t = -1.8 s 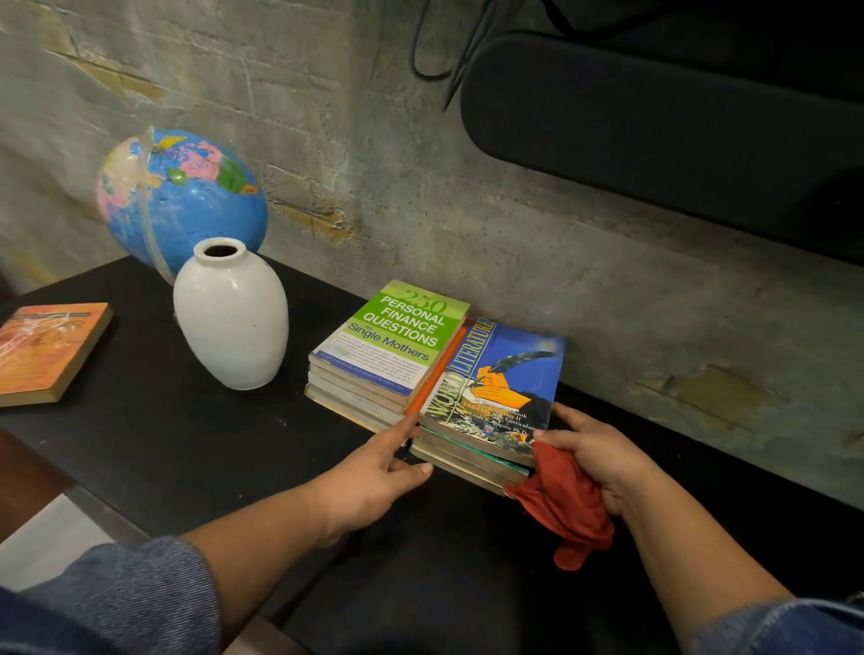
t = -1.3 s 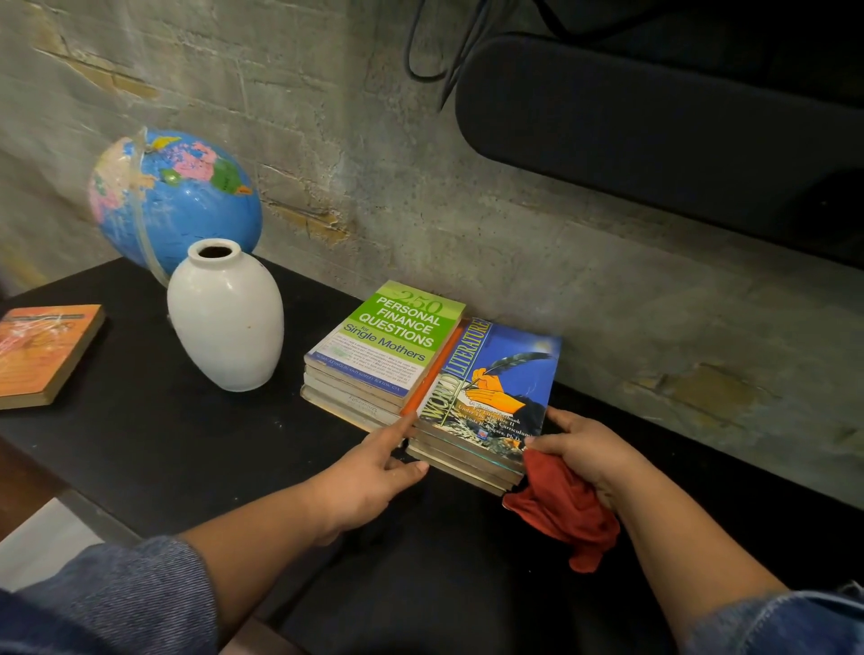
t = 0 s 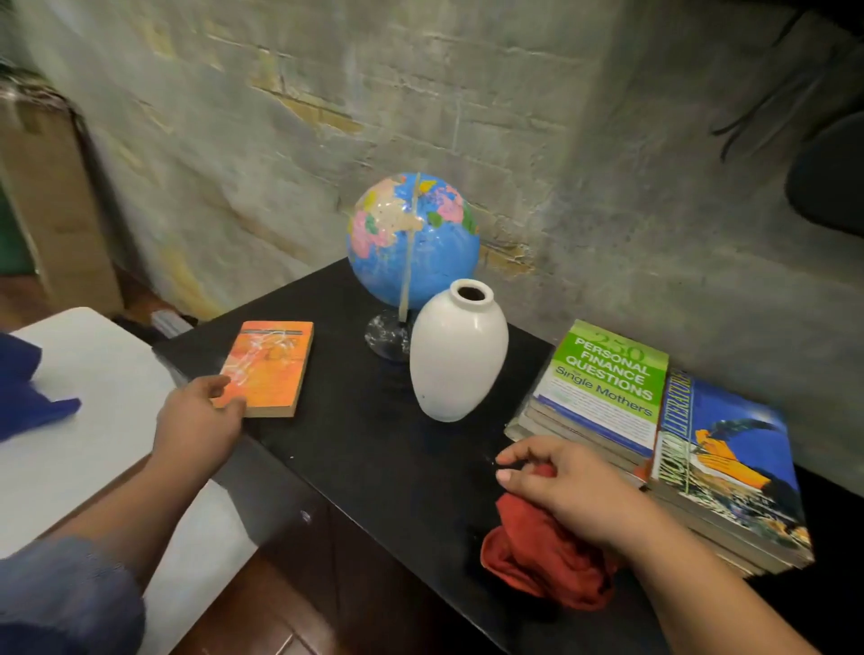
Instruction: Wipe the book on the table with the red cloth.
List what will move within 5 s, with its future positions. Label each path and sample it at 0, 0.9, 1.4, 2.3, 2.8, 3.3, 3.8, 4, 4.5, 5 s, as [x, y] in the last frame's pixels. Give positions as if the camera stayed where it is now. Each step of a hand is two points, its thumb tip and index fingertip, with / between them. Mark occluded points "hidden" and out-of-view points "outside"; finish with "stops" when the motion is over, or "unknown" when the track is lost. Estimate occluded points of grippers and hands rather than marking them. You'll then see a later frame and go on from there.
orange paperback book: [266, 366] [314, 450] [477, 519] stops
red cloth: [543, 554] [568, 559] [636, 584] [570, 573] [584, 584] [580, 572] [576, 575] [574, 579] [567, 615] [581, 629]
left hand: [240, 395]/[224, 381] [266, 459]/[269, 471] [417, 508]/[417, 474] [428, 551]/[432, 452] stops
right hand: [493, 474]/[495, 468] [537, 470]/[535, 473] [631, 514]/[626, 508] [550, 510]/[539, 491] [547, 501]/[528, 490] [529, 497]/[509, 482] [528, 511]/[505, 500] [536, 517]/[513, 501] [538, 535]/[521, 515] [545, 557]/[526, 548]

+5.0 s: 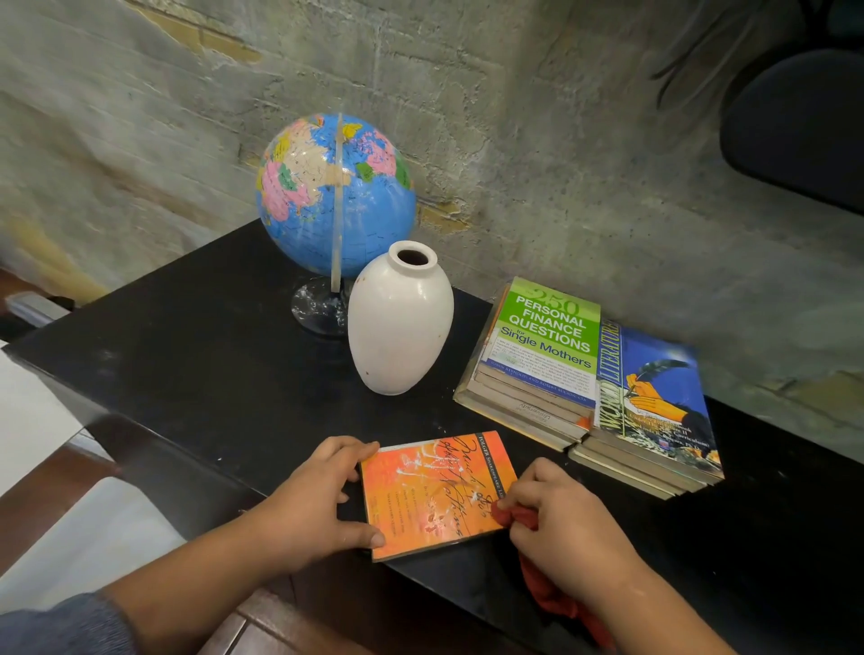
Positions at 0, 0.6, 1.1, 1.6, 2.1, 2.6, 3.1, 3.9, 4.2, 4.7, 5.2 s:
red cloth: [543, 579] [533, 576] [524, 562] [526, 553] [518, 548] [513, 545] [509, 526] [505, 530] [508, 539] [510, 563] [482, 585]
right hand: [504, 518]/[486, 513] [490, 508]/[473, 502] [488, 489]/[469, 478] [485, 485]/[464, 473] [477, 486]/[455, 474] [467, 473]/[448, 456] [464, 452]/[447, 434] [434, 464]/[411, 452] [447, 481]/[422, 472] [469, 490]/[443, 476] [452, 505]/[430, 485]

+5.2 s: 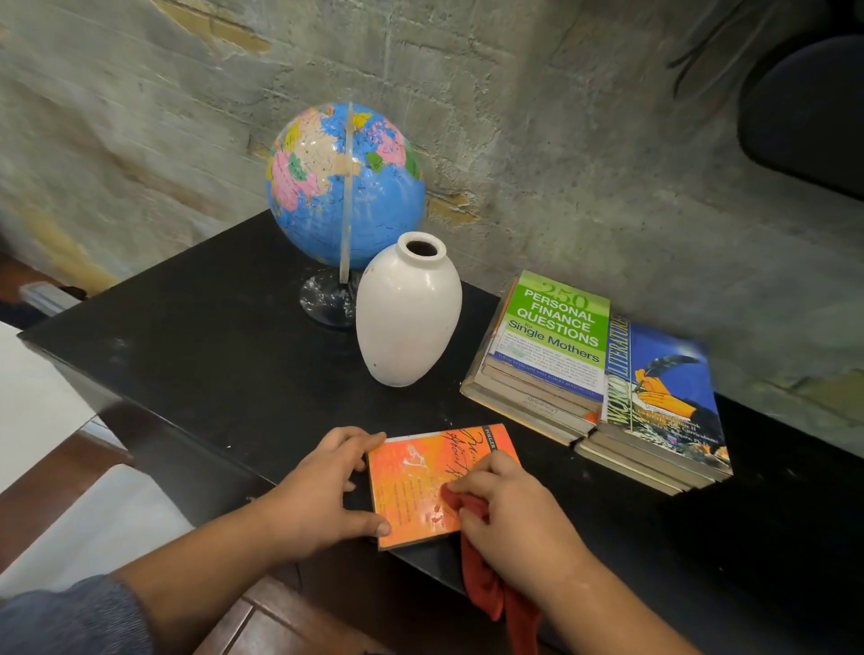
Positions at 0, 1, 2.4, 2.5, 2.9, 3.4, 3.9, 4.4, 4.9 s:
red cloth: [487, 575] [511, 554] [477, 526] [472, 532] [464, 539] [453, 518] [436, 538] [477, 539] [457, 580]
right hand: [458, 496]/[436, 476] [481, 467]/[458, 452] [450, 448]/[431, 438] [440, 455]/[421, 438] [426, 464]/[405, 444] [426, 447]/[404, 431] [399, 478]/[378, 460] [430, 481]/[404, 475] [412, 512]/[385, 499]

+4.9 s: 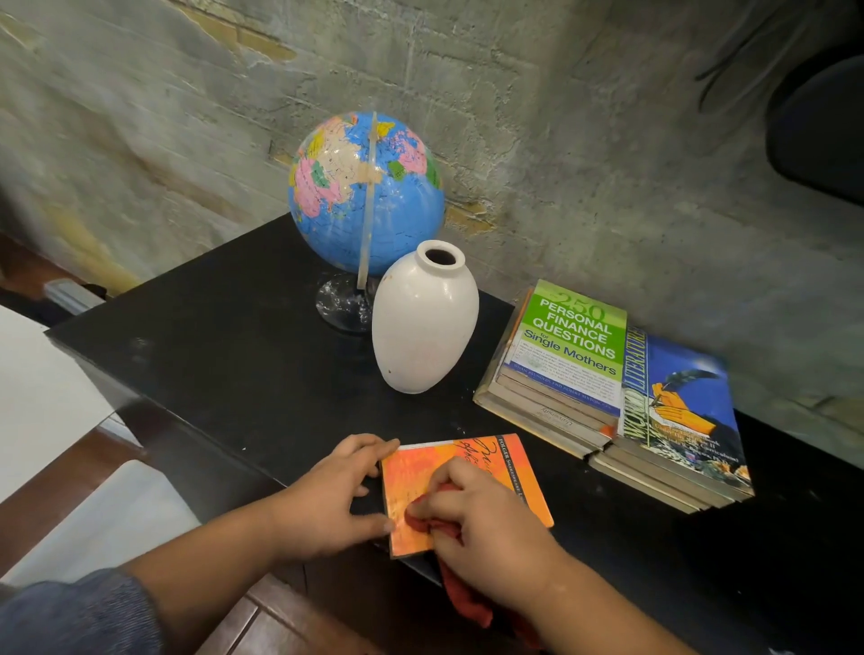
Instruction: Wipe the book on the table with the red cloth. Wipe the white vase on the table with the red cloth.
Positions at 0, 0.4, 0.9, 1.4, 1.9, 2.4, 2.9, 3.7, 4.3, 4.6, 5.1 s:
orange paperback book: [463, 492] [460, 493] [456, 496] [460, 494] [461, 493] [463, 494] [549, 446] [674, 393] [671, 400] stops
red cloth: [468, 593] [544, 533] [479, 555] [507, 551] [517, 615] [555, 616] [685, 632] [766, 478] [768, 487] [846, 490] [664, 551]
left hand: [399, 520]/[402, 429] [410, 531]/[403, 427] [409, 548]/[398, 426] [409, 546]/[396, 426] [414, 532]/[401, 430] [418, 512]/[404, 436] [497, 427]/[481, 422] [563, 461]/[561, 441] [535, 470]/[536, 453] [520, 461]/[523, 444] [403, 294]/[392, 242]
right hand: [424, 521]/[397, 507] [524, 462]/[497, 452] [433, 454]/[414, 438] [468, 445]/[454, 427] [477, 531]/[453, 507] [527, 543]/[500, 525] [614, 545]/[603, 546] [709, 419]/[688, 417] [704, 429]/[699, 429] [756, 413]/[750, 421] [597, 470]/[598, 469]

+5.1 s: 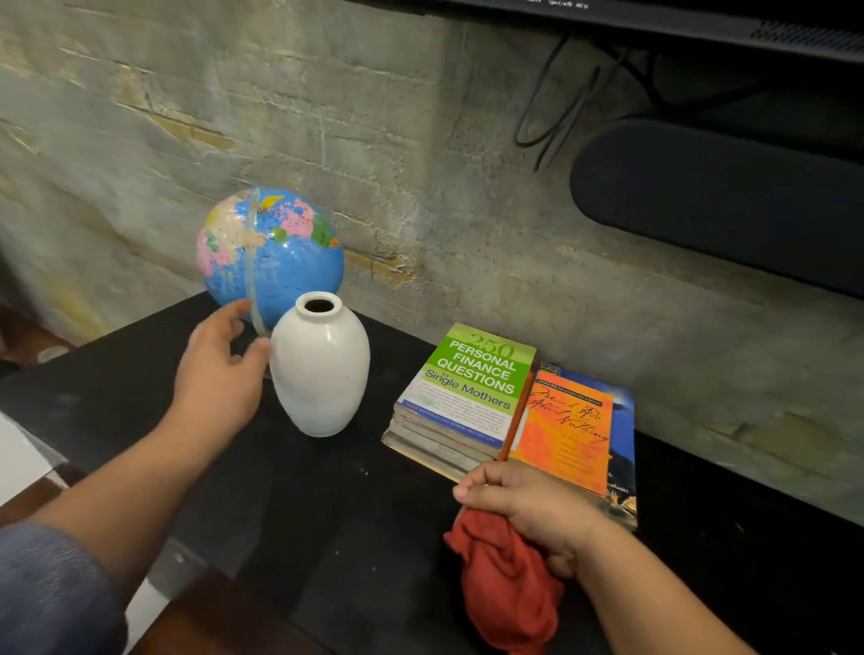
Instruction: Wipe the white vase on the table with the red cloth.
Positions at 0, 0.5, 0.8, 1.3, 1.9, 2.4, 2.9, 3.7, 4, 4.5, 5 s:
white ceramic vase: [320, 365] [320, 365] [322, 369] [244, 439] [230, 464] [234, 460] [236, 453] [250, 444] [243, 437] [252, 435] [241, 447]
red cloth: [505, 581] [433, 573] [414, 575] [368, 522] [311, 504] [289, 494] [290, 472] [284, 453] [246, 422] [321, 491] [324, 492]
left hand: [273, 340]/[264, 295] [282, 313]/[293, 291] [334, 312]/[327, 316] [140, 419]/[155, 438] [117, 464]/[109, 507] [129, 461]/[112, 505] [153, 450]/[129, 490] [184, 438]/[183, 451] [204, 435]/[204, 443] [186, 426]/[197, 429] [142, 443]/[140, 477]
right hand: [443, 499]/[455, 500] [389, 485]/[398, 494] [386, 484]/[388, 504] [358, 480]/[358, 453] [311, 454]/[301, 434] [283, 458]/[271, 434] [284, 442]/[271, 420] [273, 427]/[260, 402] [241, 429]/[227, 411] [324, 432]/[312, 411] [323, 439]/[310, 418]

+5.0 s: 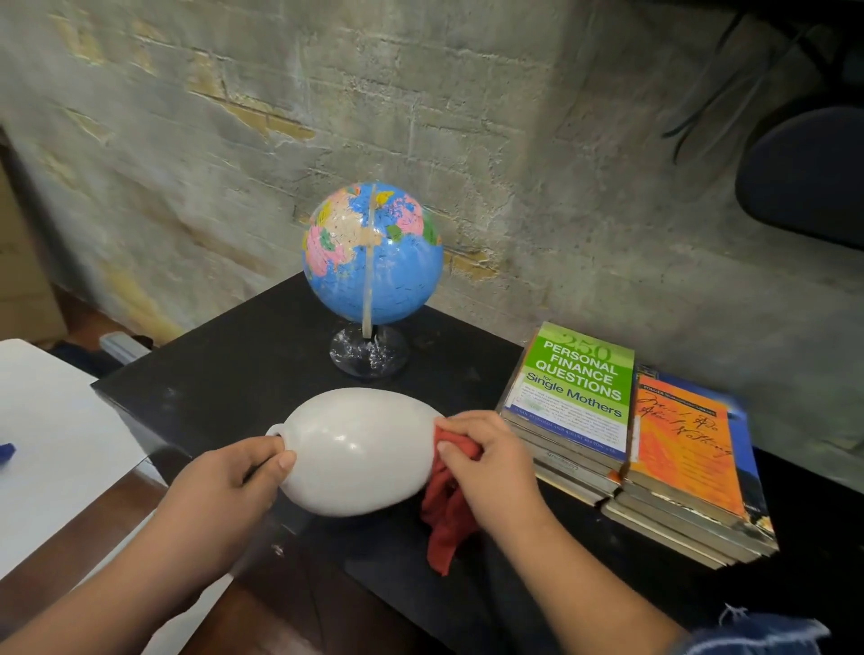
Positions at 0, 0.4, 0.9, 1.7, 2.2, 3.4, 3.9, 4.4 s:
white ceramic vase: [360, 451] [356, 453] [364, 448] [390, 429] [396, 452] [384, 457] [396, 445] [399, 439]
red cloth: [450, 501] [437, 512] [435, 501] [393, 471] [437, 506] [447, 504] [389, 501] [407, 480]
left hand: [288, 451]/[286, 484] [282, 455]/[284, 484] [309, 441]/[303, 467] [371, 458]/[367, 469] [377, 464]/[357, 482] [335, 472]/[314, 494] [347, 471]/[323, 491] [374, 468]/[350, 487]
right hand: [442, 446]/[430, 424] [432, 452]/[420, 430] [431, 442]/[433, 413] [377, 471]/[363, 450] [419, 438]/[410, 425] [439, 456]/[430, 441] [374, 502]/[362, 471] [393, 476]/[381, 449]

